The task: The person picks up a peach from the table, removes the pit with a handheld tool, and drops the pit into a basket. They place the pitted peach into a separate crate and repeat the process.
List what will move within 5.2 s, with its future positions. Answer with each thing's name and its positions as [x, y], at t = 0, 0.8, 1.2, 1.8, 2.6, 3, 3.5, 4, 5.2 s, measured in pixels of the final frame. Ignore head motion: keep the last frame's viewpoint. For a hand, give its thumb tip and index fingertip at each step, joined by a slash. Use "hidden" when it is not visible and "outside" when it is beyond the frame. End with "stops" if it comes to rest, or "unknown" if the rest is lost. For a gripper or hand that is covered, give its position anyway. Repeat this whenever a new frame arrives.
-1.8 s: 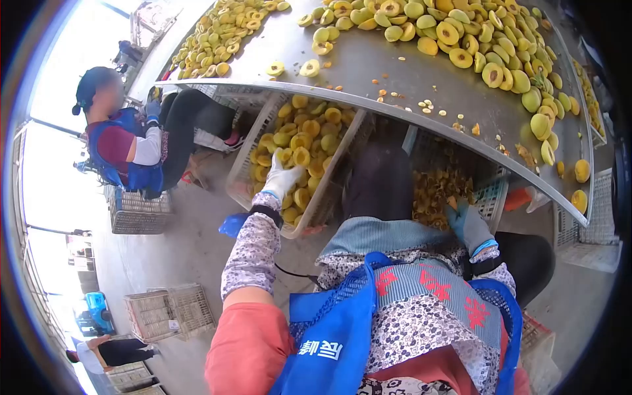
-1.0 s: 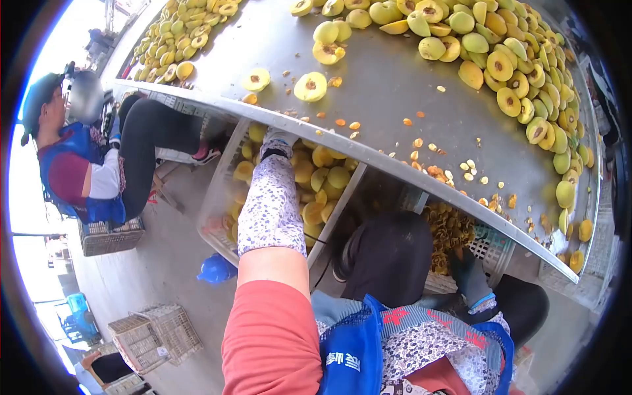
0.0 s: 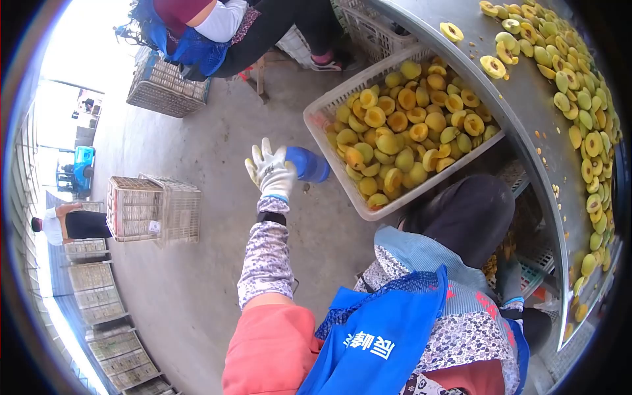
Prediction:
wooden-handled pitting tool: hidden hidden [514, 258] [552, 271] [570, 271] [569, 262] [556, 261] [545, 264] [539, 272]
yellow-green peach half: hidden hidden hidden hidden [596, 171] [576, 255] [572, 266] [562, 265] [501, 103]
left hand: [284, 162]/[279, 144] [255, 123]/[245, 117] [286, 87]/[264, 79] [589, 98]/[576, 73] [609, 168]/[601, 159] [574, 256]/[589, 249] [577, 271]/[583, 254] [576, 248]/[570, 254] [524, 117]/[502, 107]
right hand: [501, 256]/[505, 254] [496, 261]/[501, 256] [507, 260]/[510, 262] [550, 275]/[545, 277] [566, 275]/[564, 267] [563, 271]/[564, 260] [556, 265]/[547, 257] [546, 268]/[536, 254] [535, 277]/[527, 276]

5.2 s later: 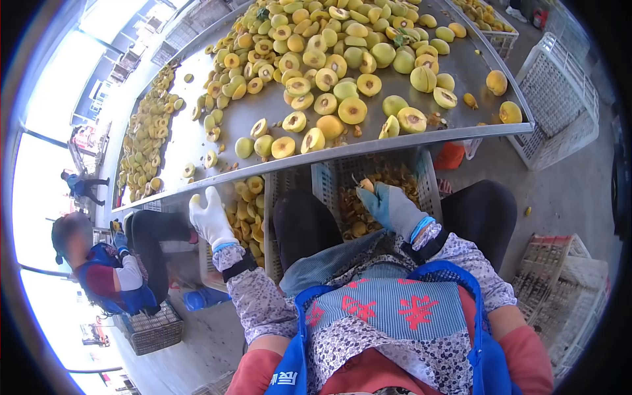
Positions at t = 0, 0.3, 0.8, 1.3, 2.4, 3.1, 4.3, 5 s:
wooden-handled pitting tool: [365, 185] [363, 176] [360, 153] [351, 166] [346, 190] [369, 175] [361, 178] [356, 181]
yellow peach half: [313, 141] [317, 138] [337, 138] [340, 155] [333, 180] hidden hidden hidden
orange-yellow peach half: [330, 126] [330, 126] [330, 126] [330, 126] [330, 126] [336, 122] [353, 161] [357, 169]
left hand: [207, 185]/[208, 191] [315, 134]/[300, 140] [332, 127]/[330, 117] [337, 138]/[335, 133] [316, 146]/[338, 155] [344, 128]/[329, 111] [337, 134]/[365, 141] [340, 141]/[368, 150]
right hand: [360, 195]/[367, 198] [357, 187]/[363, 186] [357, 164]/[356, 161] [348, 169]/[351, 176] [345, 203]/[347, 219] [366, 185]/[373, 181] [355, 180]/[354, 201] [356, 189]/[364, 223]

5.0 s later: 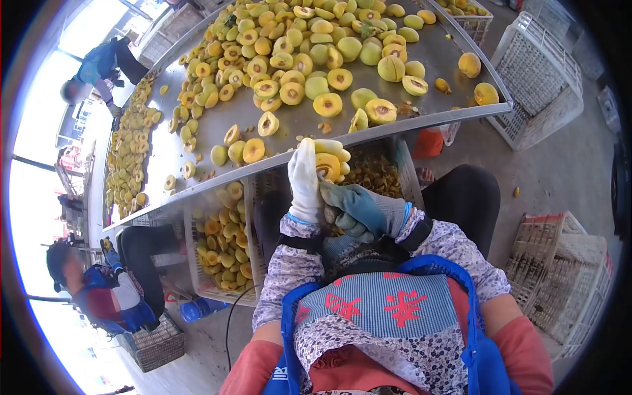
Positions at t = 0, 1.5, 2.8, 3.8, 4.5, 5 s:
wooden-handled pitting tool: [324, 179] [337, 156] [324, 168] [324, 167] [318, 163] [314, 167]
yellow peach half: [328, 105] [320, 142] [327, 157] hidden hidden hidden
orange-yellow peach half: [254, 150] [254, 150] [254, 150] [263, 139] [307, 153] [316, 157]
left hand: [304, 140]/[335, 146] [311, 128]/[321, 116] [306, 130]/[338, 138] [270, 138]/[259, 127] [310, 142]/[302, 126] [291, 130]/[320, 142]
right hand: [325, 186]/[337, 220] [331, 167]/[332, 160] [329, 171]/[342, 210] [322, 179]/[332, 175] [312, 174]/[319, 171] [316, 171]/[323, 204]

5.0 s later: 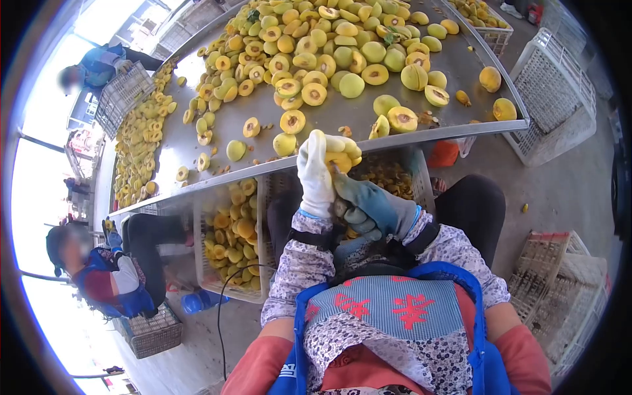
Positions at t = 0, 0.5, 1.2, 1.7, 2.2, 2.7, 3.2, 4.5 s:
wooden-handled pitting tool: [335, 171] [367, 188] [343, 163] [342, 168] [341, 178] [339, 189] [355, 182] [335, 179]
orange-yellow peach half: [338, 161] [254, 176] hidden hidden hidden hidden hidden hidden
yellow-green peach half: [284, 144] [284, 144] [284, 132] [333, 152] [339, 158] [343, 176] [191, 182] hidden
green peach half: [236, 150] [236, 150] [236, 150] [236, 150] [236, 150] [236, 150] [236, 150] [324, 168]
left hand: [314, 132]/[343, 146] [247, 155]/[250, 152] [287, 131]/[285, 116] [342, 147]/[336, 131] [324, 136]/[349, 145] [338, 144]/[358, 167] [210, 171]/[203, 170] [311, 157]/[319, 146]
right hand: [338, 175]/[341, 208] [363, 197]/[372, 196] [339, 176]/[347, 171] [332, 182]/[331, 176] [338, 174]/[346, 209] [341, 188]/[350, 217] [349, 196]/[361, 192] [325, 183]/[323, 197]

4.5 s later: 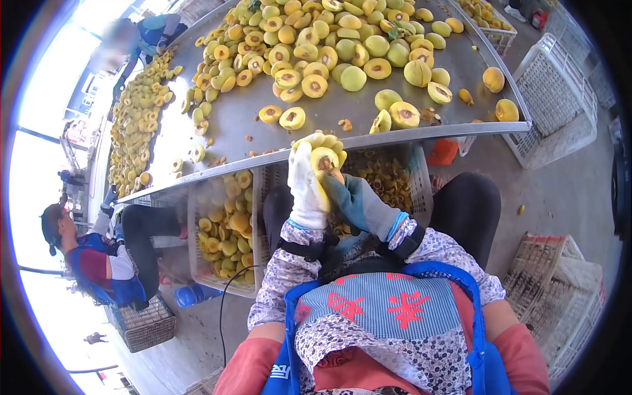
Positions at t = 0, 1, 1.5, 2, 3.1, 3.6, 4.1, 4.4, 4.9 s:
wooden-handled pitting tool: [335, 174] [343, 178] [344, 177] [346, 185] [349, 194] [339, 193] [354, 202] [357, 172] [367, 162]
green peach half: [324, 162] [334, 167] [335, 164] [344, 169] [347, 178] [330, 173] [253, 169] [203, 169] hidden
pale yellow peach half: [292, 118] [292, 118] [292, 118] [292, 118] [292, 118] [292, 118] [292, 118] [292, 118] [308, 117]
left hand: [311, 150]/[319, 139] [317, 147]/[329, 136] [342, 152]/[333, 135] [334, 141]/[349, 144] [326, 143]/[349, 143] [310, 143]/[328, 138] [228, 156]/[237, 144] [218, 161]/[212, 161] [315, 120]/[299, 107]
right hand: [324, 177]/[321, 191] [335, 183]/[331, 193] [335, 182]/[333, 189] [340, 185]/[338, 211] [341, 220]/[337, 189] [335, 204]/[334, 212] [356, 215]/[364, 209] [352, 183]/[363, 183] [363, 174]/[371, 176]

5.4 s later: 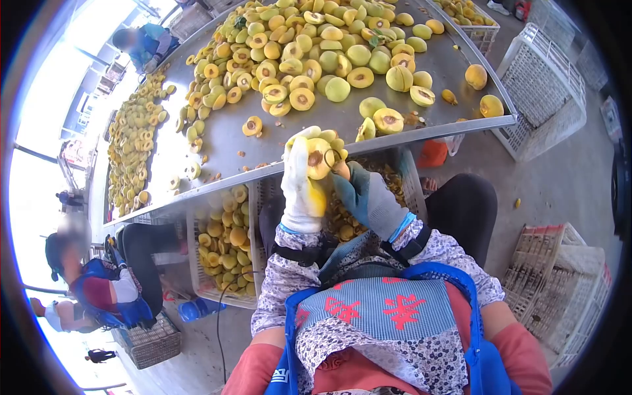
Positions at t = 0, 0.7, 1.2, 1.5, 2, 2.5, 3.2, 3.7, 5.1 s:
wooden-handled pitting tool: [341, 168] [334, 185] [322, 203] [349, 183] [333, 179] [323, 170] [323, 189] [329, 189] [329, 199]
pale yellow peach half: [317, 158] [330, 168] [307, 179] hidden hidden hidden hidden hidden hidden
small orange-yellow peach half: [252, 125] [252, 125] [252, 125] [252, 125] [254, 123] [301, 161] [311, 179] [323, 177] [315, 200]
left hand: [314, 147]/[314, 132] [309, 148]/[330, 155] [282, 149]/[295, 157] [206, 185]/[209, 183] [266, 126]/[254, 113] [311, 158]/[300, 143] [293, 156]/[312, 156] [317, 163]/[317, 154] [320, 157]/[336, 170]
right hand: [334, 180]/[339, 177] [330, 192]/[330, 211] [323, 210]/[328, 215] [343, 195]/[355, 191] [331, 189]/[340, 184] [321, 183]/[324, 176] [317, 197]/[318, 211] [322, 194]/[323, 204] [327, 198]/[336, 229]

